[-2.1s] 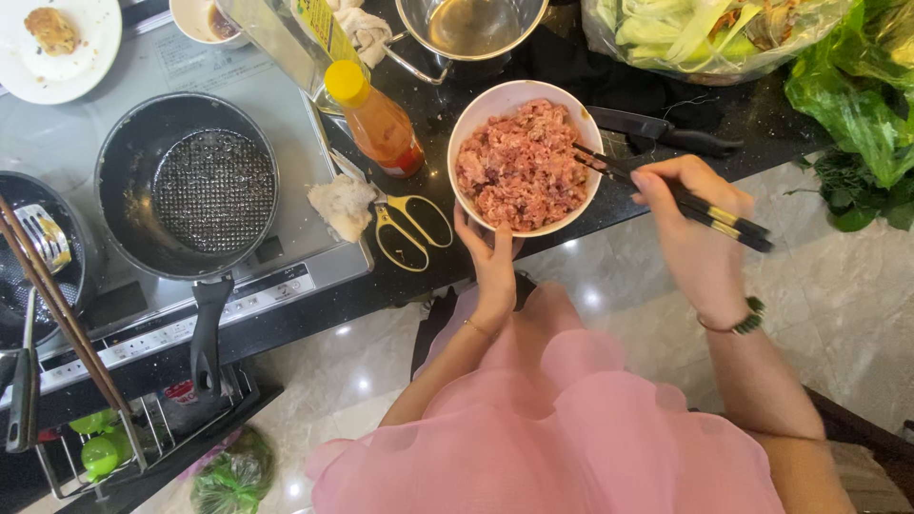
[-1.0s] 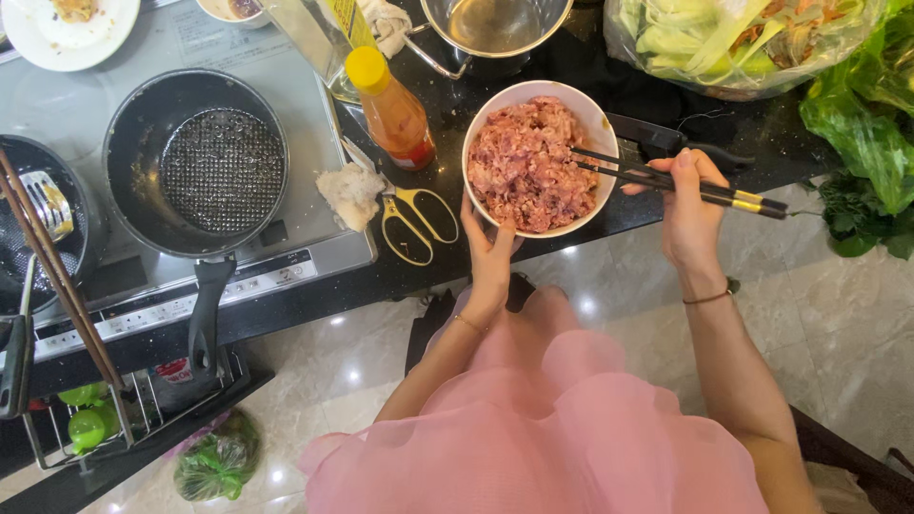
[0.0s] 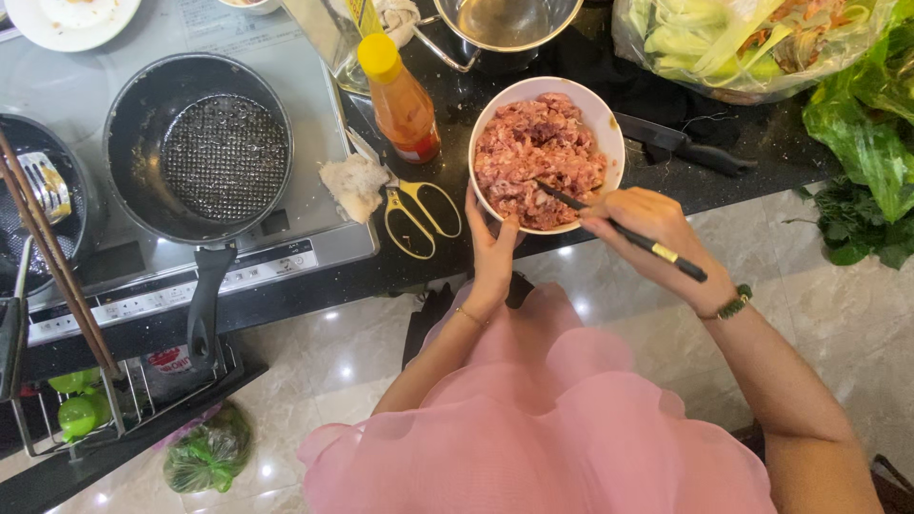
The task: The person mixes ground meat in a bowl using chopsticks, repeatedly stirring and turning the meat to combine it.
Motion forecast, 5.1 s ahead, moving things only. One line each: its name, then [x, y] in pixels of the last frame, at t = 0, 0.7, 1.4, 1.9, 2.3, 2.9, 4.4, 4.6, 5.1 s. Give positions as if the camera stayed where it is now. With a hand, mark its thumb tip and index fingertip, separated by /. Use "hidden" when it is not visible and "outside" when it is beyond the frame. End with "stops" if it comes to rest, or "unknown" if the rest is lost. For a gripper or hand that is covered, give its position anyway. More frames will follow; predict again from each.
black chopsticks with gold bands: [621, 228] [674, 173] [625, 244] [682, 160] [665, 210] [684, 259] [706, 170] [662, 159] [674, 162]
left hand: [512, 216]/[476, 180] [507, 208]/[480, 170] [507, 210]/[479, 176] [509, 211]/[482, 178] [510, 211]/[481, 179] [509, 211]/[482, 176] [499, 197]/[477, 162] stops
right hand: [586, 227]/[593, 217] [650, 170]/[650, 157] [606, 241]/[609, 229] [667, 149]/[670, 150] [653, 193]/[647, 202] [648, 256]/[650, 241] [645, 166]/[651, 163] [623, 146]/[626, 145] [649, 140]/[653, 129]

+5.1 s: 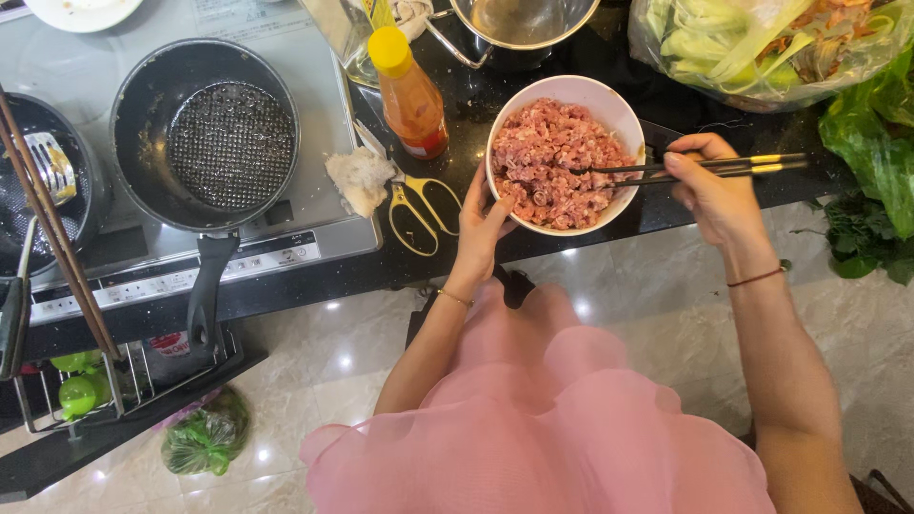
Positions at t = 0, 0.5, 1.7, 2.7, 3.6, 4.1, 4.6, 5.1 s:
black chopsticks with gold bands: [690, 168] [738, 160] [643, 217] [713, 254] [616, 277] [648, 265] [725, 225] [685, 238]
right hand: [666, 145]/[670, 134] [740, 140]/[750, 148] [620, 215]/[631, 199] [677, 267]/[674, 245] [598, 265]/[601, 265] [624, 260]/[633, 251] [688, 200]/[689, 206] [657, 223]/[668, 222]

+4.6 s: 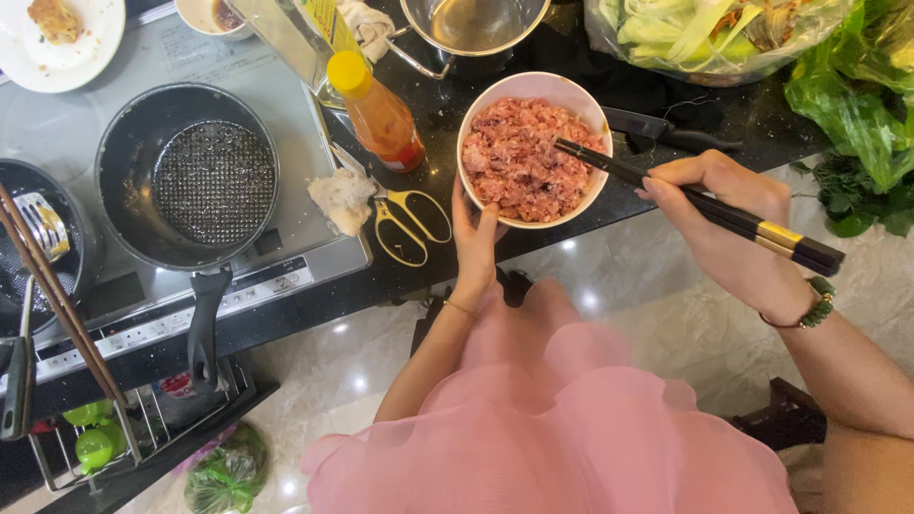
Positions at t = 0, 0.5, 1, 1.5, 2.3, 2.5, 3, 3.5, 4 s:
black chopsticks with gold bands: [697, 203] [664, 220] [682, 198] [660, 203] [675, 197] [644, 195] [618, 247] [684, 180] [642, 221]
left hand: [493, 208]/[463, 172] [494, 206]/[464, 173] [497, 212]/[469, 178] [492, 210]/[465, 178] [493, 207]/[462, 171] [492, 204]/[464, 170] [486, 202]/[460, 170] [506, 210]/[472, 179] [465, 92]/[496, 101]
right hand: [658, 182]/[660, 189] [635, 209]/[645, 206] [660, 169]/[654, 181] [655, 179]/[646, 189] [655, 175]/[655, 179] [613, 181]/[620, 175] [597, 253]/[601, 242] [659, 175]/[660, 169] [614, 224]/[619, 208]

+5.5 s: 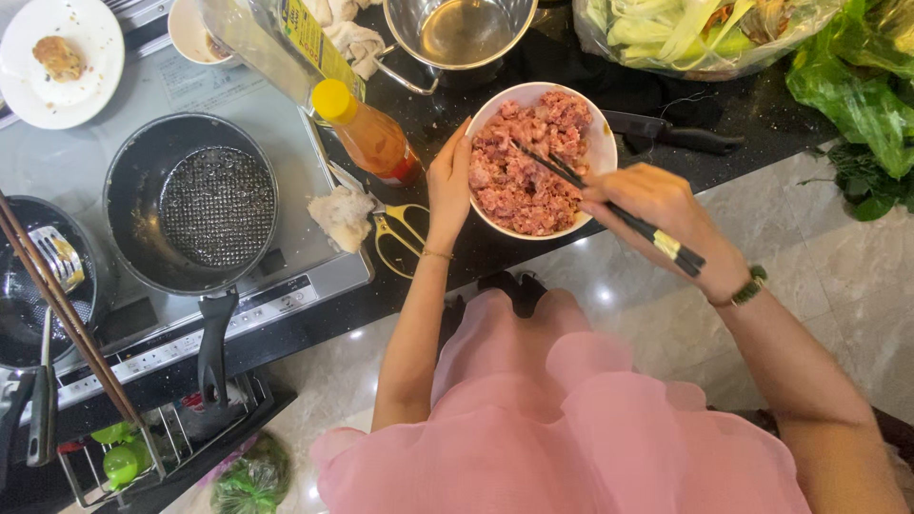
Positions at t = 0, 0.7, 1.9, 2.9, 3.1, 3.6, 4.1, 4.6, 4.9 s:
black chopsticks with gold bands: [608, 206] [673, 166] [551, 254] [625, 162] [578, 167] [648, 247] [577, 217] [672, 164] [588, 166]
left hand: [462, 140]/[467, 121] [465, 139]/[470, 121] [458, 159]/[450, 129] stops
right hand: [587, 211]/[592, 194] [651, 155]/[655, 162] [528, 254]/[530, 238] [598, 155]/[604, 149] [553, 170]/[557, 161] [620, 256]/[615, 241] [554, 216]/[558, 206] [636, 150]/[640, 153] [567, 166]/[568, 160]

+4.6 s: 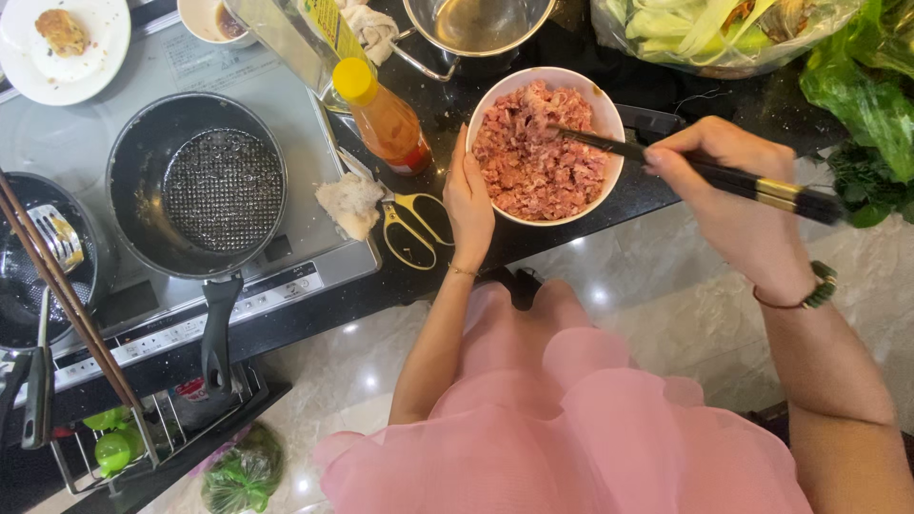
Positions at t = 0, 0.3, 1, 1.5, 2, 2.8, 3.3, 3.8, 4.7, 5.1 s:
black chopsticks with gold bands: [695, 168] [608, 167] [735, 210] [624, 266] [614, 265] [725, 136] [655, 186] [602, 269] [650, 248] [698, 176]
left hand: [469, 158]/[463, 128] [467, 157]/[462, 129] [472, 155]/[464, 124] [471, 160]/[463, 126] [469, 159]/[461, 126] [472, 143]/[471, 110] [479, 133]/[485, 104] [481, 134]/[487, 106] stops
right hand: [659, 153]/[662, 156] [587, 166]/[588, 160] [687, 228]/[683, 204] [617, 271]/[596, 258] [601, 259]/[594, 256] [658, 151]/[657, 139] [615, 212]/[609, 197] [590, 264]/[579, 255] [623, 232]/[627, 230] [643, 152]/[650, 162]

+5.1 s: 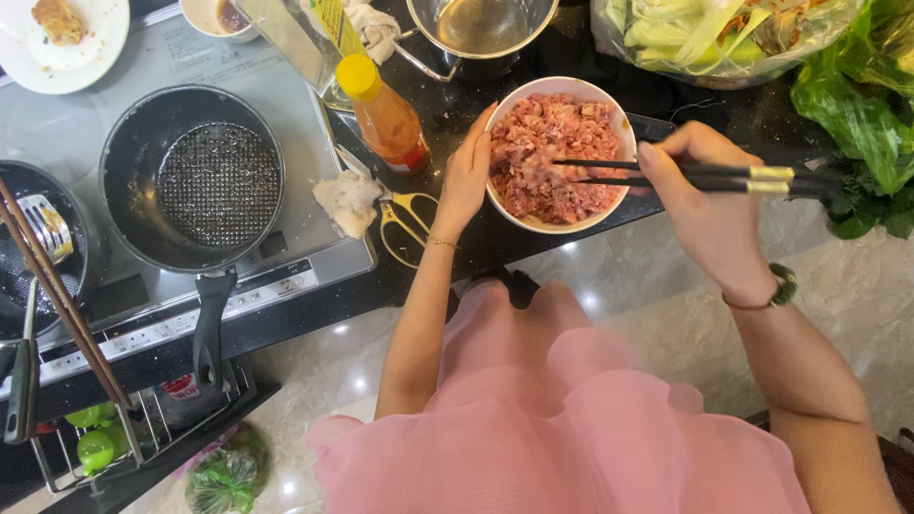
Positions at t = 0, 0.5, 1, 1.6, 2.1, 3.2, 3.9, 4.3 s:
black chopsticks with gold bands: [695, 177] [659, 142] [732, 137] [589, 252] [612, 184] [684, 108] [654, 252] [705, 210]
left hand: [485, 134]/[492, 107] [476, 131]/[483, 105] [475, 135]/[478, 104] [480, 133]/[483, 102] [484, 142]/[484, 110] [478, 164]/[470, 132] [479, 166]/[470, 132] [481, 187]/[464, 155]
right hand: [642, 152]/[648, 163] [632, 117]/[635, 117] [740, 104]/[742, 122] [572, 265]/[580, 249] [591, 181]/[595, 172] [671, 72]/[666, 90] [621, 253]/[625, 241] [680, 190]/[679, 194]

